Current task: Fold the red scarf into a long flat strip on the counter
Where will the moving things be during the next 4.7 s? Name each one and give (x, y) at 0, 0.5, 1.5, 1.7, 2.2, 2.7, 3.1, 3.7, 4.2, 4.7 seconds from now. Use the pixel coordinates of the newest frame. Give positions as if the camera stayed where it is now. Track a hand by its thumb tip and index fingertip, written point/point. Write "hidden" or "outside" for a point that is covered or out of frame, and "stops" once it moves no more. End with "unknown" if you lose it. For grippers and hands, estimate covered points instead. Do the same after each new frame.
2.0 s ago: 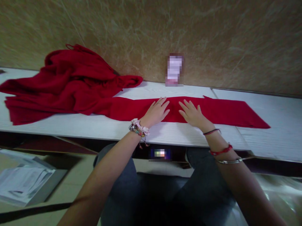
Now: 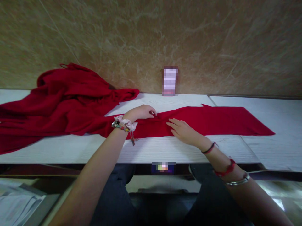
red scarf: (142, 126) (146, 128) (149, 123) (148, 123) (147, 122) (146, 121) (147, 122) (147, 128) (146, 120) (145, 121)
left hand: (152, 118)/(156, 117) (153, 116)/(156, 117) (151, 107)/(152, 104) (152, 109)/(155, 107) (156, 111)/(154, 109) (150, 107)/(151, 107) (151, 107)/(152, 106) (160, 117)/(161, 112) (146, 110)/(144, 108) (139, 112)/(139, 108)

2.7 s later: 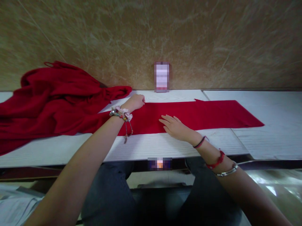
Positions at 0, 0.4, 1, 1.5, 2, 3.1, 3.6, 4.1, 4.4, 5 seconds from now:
red scarf: (139, 119) (140, 119) (140, 125) (139, 118) (138, 119) (138, 118) (137, 118) (137, 121) stops
left hand: (143, 104)/(144, 104) (144, 104)/(145, 103) (153, 114)/(154, 108) (138, 108)/(137, 106) (132, 110)/(132, 106) (129, 104)/(130, 105) (127, 111)/(127, 108) (132, 113)/(133, 113) (132, 115)/(131, 117) (131, 118)/(130, 119)

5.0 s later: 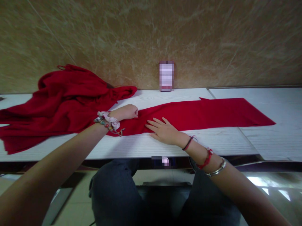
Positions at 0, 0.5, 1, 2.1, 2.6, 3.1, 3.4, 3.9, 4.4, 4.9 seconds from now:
left hand: (136, 117)/(135, 118) (131, 103)/(131, 102) (127, 111)/(129, 110) (127, 101)/(129, 103) (128, 105)/(130, 106) (138, 115)/(138, 109) (142, 116)/(142, 109) (142, 117)/(140, 109) unknown
right hand: (149, 134)/(145, 126) (149, 134)/(145, 126) (149, 134)/(145, 126) (149, 134)/(145, 126) (149, 134)/(145, 126) (149, 135)/(145, 127) (152, 130)/(149, 120) (153, 123)/(151, 112) (166, 122)/(162, 115) (199, 111)/(195, 104)

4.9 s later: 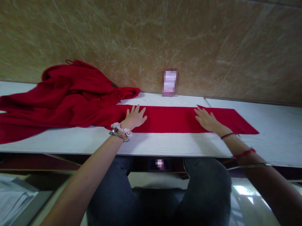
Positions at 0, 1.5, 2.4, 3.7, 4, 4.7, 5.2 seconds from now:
red scarf: (149, 119) (145, 114) (141, 114) (147, 119) (148, 112) (147, 115) (148, 115)
left hand: (147, 115)/(145, 108) (175, 115)/(173, 109) (164, 112)/(160, 107) (145, 116)/(143, 110) (149, 127)/(149, 117) (145, 131)/(147, 129) (150, 131)/(151, 131)
right hand: (197, 117)/(194, 110) (238, 112)/(237, 109) (190, 112)/(186, 106) (158, 133)/(154, 124) (157, 128)/(153, 119) (159, 131)/(156, 131) (160, 133)/(158, 134)

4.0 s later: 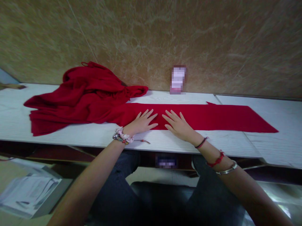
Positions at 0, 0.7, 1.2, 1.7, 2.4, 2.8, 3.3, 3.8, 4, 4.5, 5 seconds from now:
red scarf: (156, 110) (155, 112) (156, 112) (156, 113) (157, 114) (156, 115) (157, 116) (156, 116) (156, 116) (159, 108) (157, 116)
left hand: (157, 124)/(157, 114) (153, 128)/(155, 126) (158, 127)/(159, 128) (158, 128)/(159, 129) (156, 124)/(154, 115) (153, 119)/(151, 111) unknown
right hand: (165, 125)/(161, 116) (167, 128)/(164, 128) (168, 130)/(166, 131) unknown

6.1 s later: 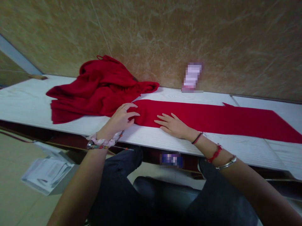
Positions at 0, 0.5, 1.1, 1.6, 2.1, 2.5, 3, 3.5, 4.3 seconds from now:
red scarf: (158, 110) (161, 110) (162, 110) (161, 111) (161, 111) (161, 111) (160, 111) (161, 114) (166, 115)
left hand: (134, 119)/(139, 117) (133, 121)/(138, 121) (132, 122)/(134, 123) (137, 115)/(140, 115) (147, 118)/(148, 110) (142, 119)/(144, 111) (153, 115)/(153, 108) (152, 115)/(151, 108) (173, 106)/(175, 102)
right hand: (160, 128)/(154, 122) (161, 127)/(156, 122) (161, 127)/(156, 122) (161, 127)/(156, 122) (161, 129)/(155, 122) (161, 129)/(156, 122) (161, 129)/(156, 122) (178, 128)/(175, 119) (185, 129)/(182, 127)

